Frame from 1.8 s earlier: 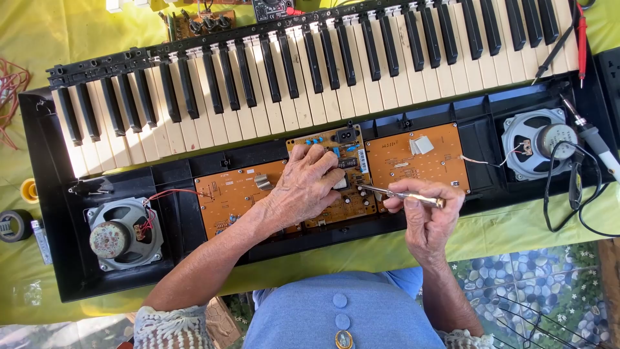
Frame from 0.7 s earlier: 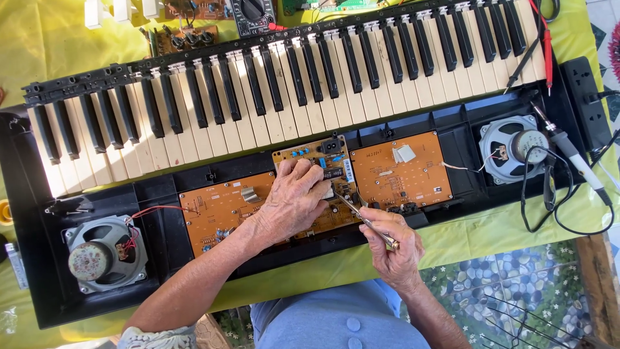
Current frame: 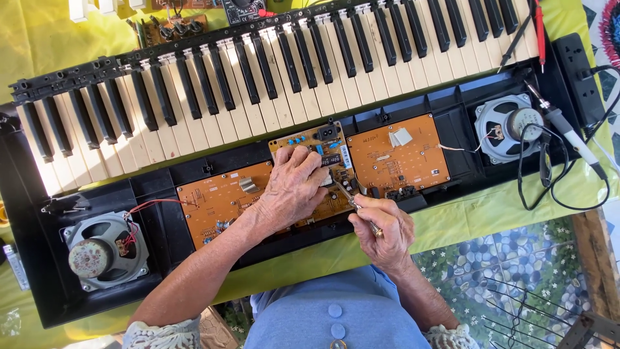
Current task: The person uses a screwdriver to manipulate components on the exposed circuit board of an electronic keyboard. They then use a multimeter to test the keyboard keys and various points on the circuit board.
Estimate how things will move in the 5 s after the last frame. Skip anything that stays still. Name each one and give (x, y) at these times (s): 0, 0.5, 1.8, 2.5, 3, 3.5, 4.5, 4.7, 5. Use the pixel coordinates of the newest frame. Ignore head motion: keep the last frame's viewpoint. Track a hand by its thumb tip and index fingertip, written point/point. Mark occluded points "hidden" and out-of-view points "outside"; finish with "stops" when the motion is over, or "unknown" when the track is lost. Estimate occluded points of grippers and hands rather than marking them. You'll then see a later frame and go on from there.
clear-handled tester screwdriver: (357, 207) (352, 217) (369, 220) (484, 199) (483, 204) (462, 181) (426, 130) (421, 130) (421, 132)
left hand: (323, 189)/(321, 176) (322, 185)/(320, 169) (331, 186)/(326, 172) (362, 171)/(366, 156) (403, 148)/(400, 134) (398, 151)/(396, 146) (393, 147)/(392, 136) (394, 149)/(391, 137) (393, 147)/(389, 140)
right hand: (348, 215)/(360, 211) (351, 236)/(350, 225) (359, 226)/(364, 223) (499, 197)/(508, 202) (504, 204)/(507, 207) (465, 177)/(471, 184) (405, 136)/(415, 143) (406, 138)/(412, 143) (399, 144)/(410, 149)

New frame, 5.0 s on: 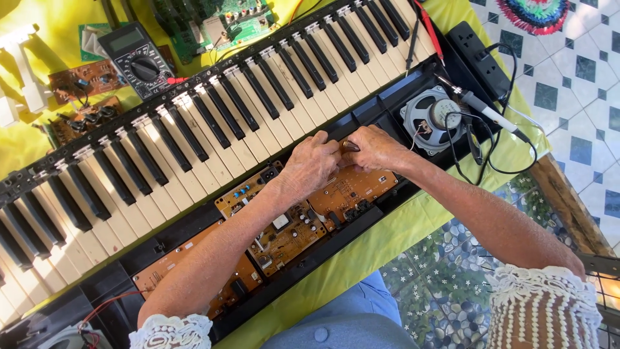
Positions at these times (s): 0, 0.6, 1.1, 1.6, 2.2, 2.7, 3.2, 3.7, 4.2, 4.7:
clear-handled tester screwdriver: (356, 148) (363, 141) (357, 144) (350, 138) (358, 140) (372, 161) (396, 183) (426, 185) (440, 187) (434, 186)
left hand: (337, 167)/(332, 162) (336, 173)/(333, 153) (338, 172)/(331, 158) (340, 167)/(330, 159) (340, 167)/(328, 161) (338, 160)/(340, 159) (333, 164)/(340, 160) (340, 166)/(346, 153) (369, 236)/(372, 218) (360, 279)/(376, 259)
right hand: (340, 165)/(351, 166) (343, 152)/(353, 154) (343, 158)/(349, 158) (346, 150)/(345, 147) (349, 149)/(350, 151) (363, 158)/(361, 155) (360, 185)/(362, 180) (430, 184)/(425, 177) (452, 185)/(448, 183) (448, 185)/(442, 182)

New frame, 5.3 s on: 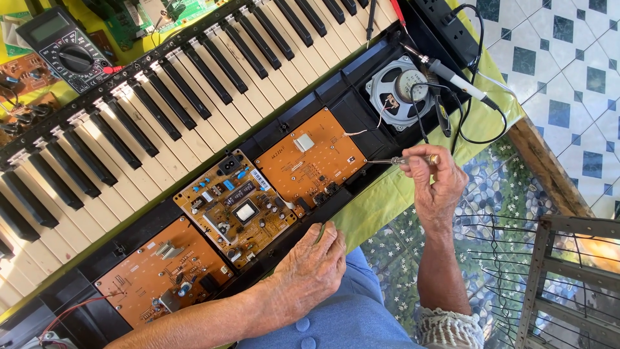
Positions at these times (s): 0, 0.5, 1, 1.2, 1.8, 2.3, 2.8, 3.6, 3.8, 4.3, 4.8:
clear-handled tester screwdriver: (401, 161) (402, 160) (392, 164) (392, 158) (393, 156) (421, 174) (352, 190) (366, 178) (368, 175) (364, 112) (348, 105)
left hand: (327, 267)/(339, 247) (323, 267)/(334, 249) (319, 267)/(333, 246) (321, 265)/(333, 246) (322, 268)/(331, 249) (288, 261)/(305, 233) (297, 255)/(290, 225) (292, 275)/(296, 240) (294, 269)/(284, 241) (312, 128)/(321, 118) (326, 112)/(334, 110)
right hand: (414, 155)/(412, 150) (416, 154)/(413, 152) (392, 164)/(393, 156) (395, 153)/(401, 147) (401, 149)/(402, 146) (455, 173)/(455, 166) (347, 195)/(353, 180) (397, 179)/(395, 168) (400, 174)/(395, 165) (368, 103)/(369, 97) (348, 97)/(349, 92)

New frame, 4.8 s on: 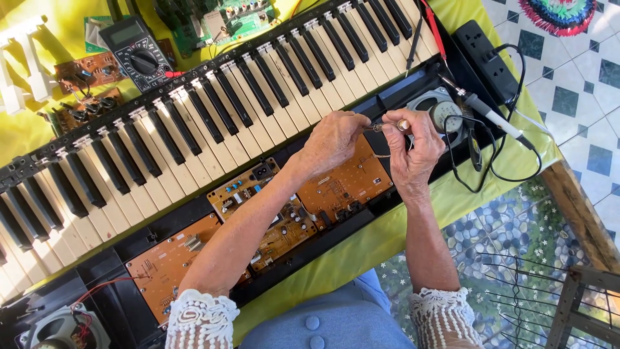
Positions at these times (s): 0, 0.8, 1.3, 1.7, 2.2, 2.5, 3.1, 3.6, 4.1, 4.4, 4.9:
clear-handled tester screwdriver: (386, 127) (356, 121) (344, 131) (345, 131) (349, 128) (350, 128) (349, 131) (426, 162) (383, 120) (274, 47) (195, 42)
left hand: (361, 130)/(368, 130) (348, 139)/(335, 144) (332, 146)/(324, 149) (331, 146)/(325, 148) (299, 129)/(310, 94) (304, 115)/(307, 98) (316, 144)/(302, 89) (318, 146)/(305, 92) (310, 133)/(286, 73) (296, 130)/(278, 70) (294, 130)/(274, 73)
right hand: (387, 120)/(389, 115) (353, 119)/(354, 111) (341, 131)/(340, 120) (337, 133)/(341, 120) (343, 126)/(345, 114) (345, 126)/(348, 113) (342, 129)/(346, 116) (438, 161)/(451, 161) (404, 107)/(416, 101) (277, 31)/(282, 15) (186, 25)/(187, 7)

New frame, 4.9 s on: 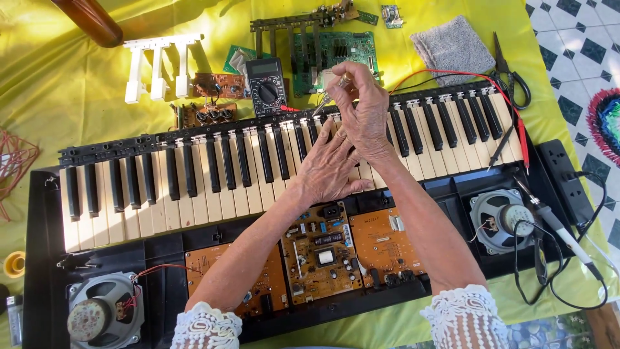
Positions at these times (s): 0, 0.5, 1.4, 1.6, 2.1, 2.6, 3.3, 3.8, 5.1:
clear-handled tester screwdriver: (329, 97) (324, 106) (321, 99) (320, 97) (321, 101) (323, 100) (325, 103) (320, 91) (307, 87)
left hand: (374, 186)/(373, 135) (377, 187)/(370, 137) (373, 186)/(371, 134) (373, 187)/(369, 135) (373, 181)/(366, 129) (373, 181)/(363, 128) (373, 181)/(363, 126) (373, 178)/(364, 129) (372, 178)/(369, 130)
right hand: (329, 84)/(336, 72) (318, 98)/(324, 86) (318, 86)/(324, 74) (316, 84)/(320, 72) (326, 88)/(326, 80) (328, 88)/(329, 81) (330, 92)/(334, 91) (315, 74)/(324, 69) (298, 65)/(299, 69)

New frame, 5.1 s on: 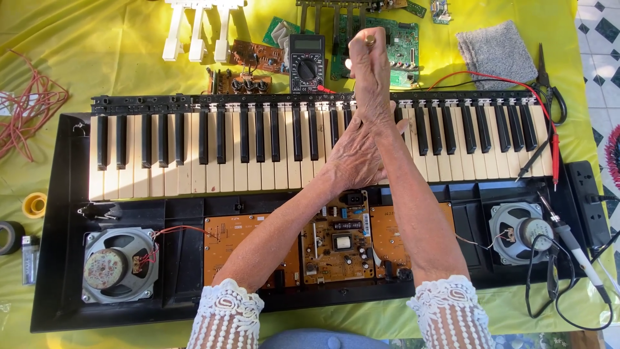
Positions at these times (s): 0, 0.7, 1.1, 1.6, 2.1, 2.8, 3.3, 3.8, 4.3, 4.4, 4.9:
clear-handled tester screwdriver: (361, 66) (383, 81) (382, 79) (382, 82) (360, 68) (366, 73) (364, 66) (361, 56) (370, 71) (368, 68) (365, 73)
left hand: (404, 170)/(410, 121) (402, 172)/(401, 122) (406, 174)/(408, 120) (380, 129)/(389, 120) (356, 86)/(353, 97) (365, 85)/(353, 95) (361, 86)/(352, 95) (361, 78)/(355, 92) (355, 90)/(350, 93) (352, 88)/(352, 94) (365, 83)/(351, 92)
right hand: (359, 41)/(354, 47) (424, 32)/(405, 46) (412, 29)/(397, 32) (408, 38)/(400, 37) (361, 34)/(349, 40) (364, 53)/(378, 68) (365, 47)/(379, 61) (377, 3)/(360, 39) (394, 19)/(377, 44) (378, 18)/(363, 44) (377, 18)/(365, 34)

